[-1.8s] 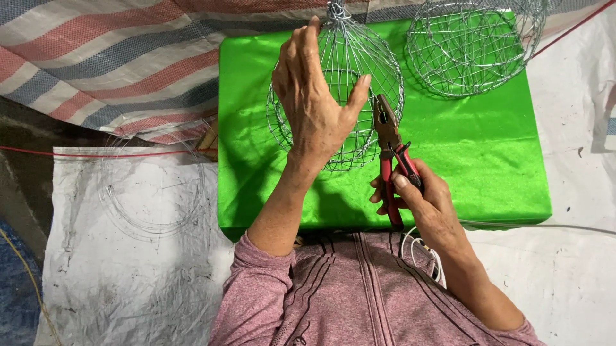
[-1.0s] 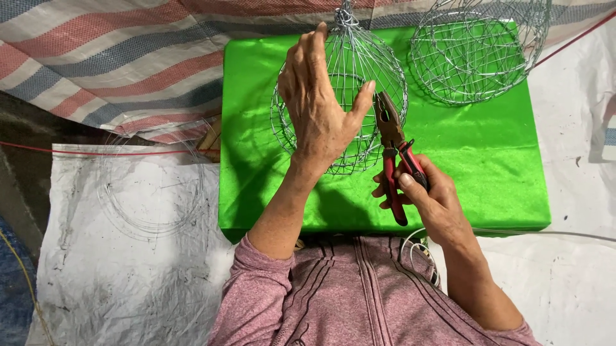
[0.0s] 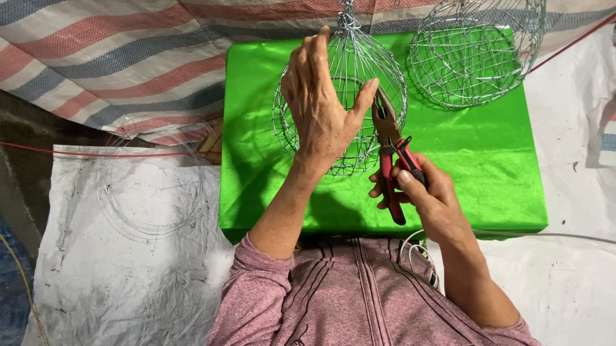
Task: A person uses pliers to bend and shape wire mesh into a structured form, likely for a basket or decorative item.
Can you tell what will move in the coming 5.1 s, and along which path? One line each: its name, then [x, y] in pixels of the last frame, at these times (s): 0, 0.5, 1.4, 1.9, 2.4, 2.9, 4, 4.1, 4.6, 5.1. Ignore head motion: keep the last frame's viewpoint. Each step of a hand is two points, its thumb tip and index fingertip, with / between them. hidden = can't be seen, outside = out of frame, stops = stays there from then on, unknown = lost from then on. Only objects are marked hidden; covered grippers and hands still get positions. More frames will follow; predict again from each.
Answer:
red-handled pliers: [393, 146] [395, 147] [426, 144] [393, 162] [373, 162] [373, 162] [412, 165] [411, 166] [398, 168] [372, 166]
conical wire mesh basket: [341, 100] [342, 100] [341, 99] [335, 97] [336, 97] [343, 99] [338, 84] [343, 82] [350, 84] [344, 90]
left hand: [376, 82]/[326, 35] [370, 79]/[327, 35] [325, 95]/[308, 87] [321, 106]/[308, 93] [318, 112]/[305, 99] [332, 106]/[323, 114] [311, 77]/[299, 92] [309, 67]/[300, 79] [311, 69]/[309, 63] [339, 124]/[332, 115]
right hand: [400, 175]/[389, 163] [404, 174]/[394, 163] [436, 172]/[423, 165] [412, 190]/[400, 190] [399, 185]/[381, 187] [385, 188]/[375, 187] [416, 196]/[412, 193] [414, 198]/[410, 193] [402, 198]/[393, 186] [390, 195]/[379, 194]

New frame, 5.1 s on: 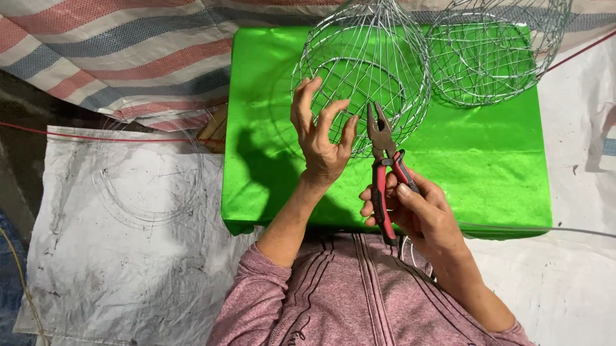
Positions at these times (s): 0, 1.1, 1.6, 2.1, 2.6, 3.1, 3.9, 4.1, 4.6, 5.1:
red-handled pliers: [386, 159] [410, 157] [410, 156] [409, 156] [393, 148] [384, 144] [392, 138] [424, 141] [415, 153] [389, 150]
left hand: [355, 114]/[348, 104] [300, 192]/[316, 191] [288, 295]/[325, 286] [284, 331]/[326, 326] [369, 108]/[363, 99] [366, 111]/[361, 103] [367, 109]/[360, 116] [362, 108]/[360, 111] [380, 116]/[368, 108] [380, 115]/[363, 83]
right hand: [404, 190]/[391, 188] [425, 181]/[410, 179] [427, 181]/[411, 178] [421, 187]/[404, 179] [417, 176]/[399, 176] [406, 168]/[389, 170] [418, 162]/[396, 168] [441, 174]/[423, 172] [431, 184]/[418, 182] [404, 174]/[391, 174]

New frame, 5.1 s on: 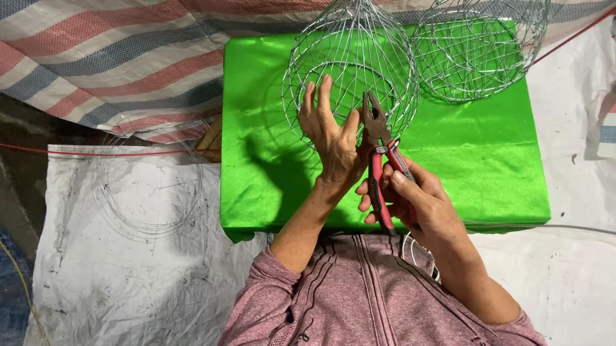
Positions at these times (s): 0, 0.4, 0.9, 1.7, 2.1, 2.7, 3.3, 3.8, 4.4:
red-handled pliers: [382, 149] [382, 146] [398, 147] [441, 139] [450, 144] [405, 167] [379, 161] [377, 158] [375, 155]
left hand: [371, 115]/[352, 85] [385, 128]/[364, 121] [367, 113]/[359, 111] [321, 67]/[317, 77] [277, 35]/[290, 40] [311, 19]/[324, 15] [337, 121]/[326, 118] [352, 125]/[339, 117] [352, 124]/[337, 118]
right hand: [398, 173]/[386, 173] [396, 172]/[385, 171] [418, 172]/[403, 176] [445, 173]/[439, 169] [454, 175]/[446, 172] [414, 197]/[401, 185] [400, 189]/[388, 185] [398, 182]/[386, 181] [390, 181]/[377, 180]

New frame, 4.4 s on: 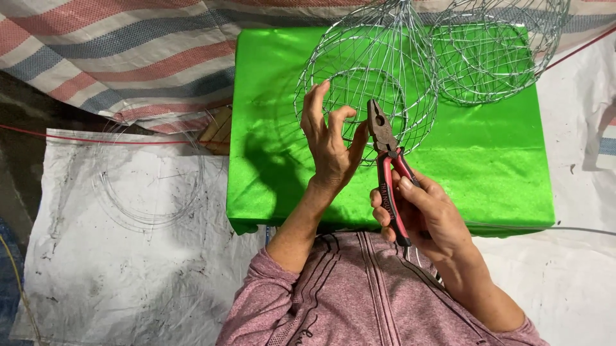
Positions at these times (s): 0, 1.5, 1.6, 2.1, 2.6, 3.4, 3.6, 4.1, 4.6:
red-handled pliers: [390, 154] [388, 148] [384, 143] [374, 124] [371, 127] [372, 131] [380, 132] [440, 128] [433, 115]
left hand: [368, 122]/[353, 115] [341, 96]/[333, 92] [342, 95]/[335, 90] [352, 95]/[335, 88] [351, 93]/[334, 90] [349, 97]/[337, 109] [349, 96]/[336, 110] [341, 80]/[328, 94] [339, 78]/[326, 75]
right hand: [404, 181]/[390, 179] [401, 176]/[393, 173] [397, 172]/[388, 170] [389, 153]/[377, 153] [384, 157]/[373, 156] [386, 159]/[373, 158] [397, 161]/[383, 159] [446, 162]/[436, 159] [438, 147]/[431, 146]

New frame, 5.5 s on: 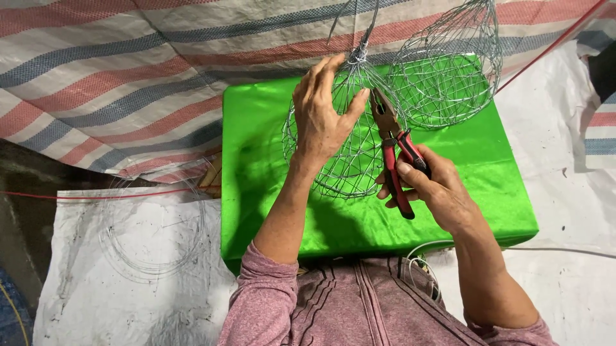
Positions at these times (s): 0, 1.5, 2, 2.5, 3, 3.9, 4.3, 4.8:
red-handled pliers: [394, 140] [394, 167] [377, 161] [374, 152] [378, 154] [412, 169] [404, 174] [374, 184]
conical wire mesh basket: [343, 127] [347, 126] [343, 123] [343, 126] [343, 124] [336, 103] [338, 108] [337, 109]
left hand: [364, 92]/[342, 59] [344, 125]/[330, 122] [358, 136]/[334, 129] [356, 142]/[334, 134] [357, 141]/[334, 135] [305, 96]/[305, 99] [308, 100]/[306, 97] [338, 151]/[335, 143]
right hand: [401, 168]/[392, 158] [403, 195]/[393, 184] [390, 189]/[375, 180] [394, 177]/[382, 174] [392, 178]/[383, 176] [419, 196]/[407, 184] [410, 199]/[402, 190] [390, 206]/[382, 206]

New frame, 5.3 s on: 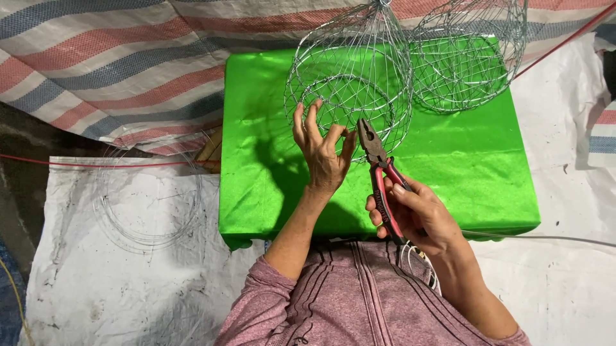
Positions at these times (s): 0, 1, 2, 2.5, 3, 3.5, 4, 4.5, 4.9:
red-handled pliers: [379, 163] [380, 165] [409, 152] [404, 153] [405, 156] [411, 148] [406, 136] [408, 141] [426, 150]
left hand: [355, 129]/[346, 133] [354, 129]/[346, 131] [376, 85]/[332, 50] [374, 86]/[332, 48] [371, 87]/[333, 51] [368, 87]/[330, 52] [367, 88]/[330, 53] [369, 89]/[332, 51] [348, 64]/[323, 57]
right hand: [398, 187]/[387, 187] [399, 187]/[388, 188] [418, 179]/[406, 174] [412, 179]/[399, 167] [409, 179]/[401, 174] [418, 175]/[406, 165] [411, 161]/[403, 154] [416, 168]/[407, 159] [427, 176]/[421, 171]

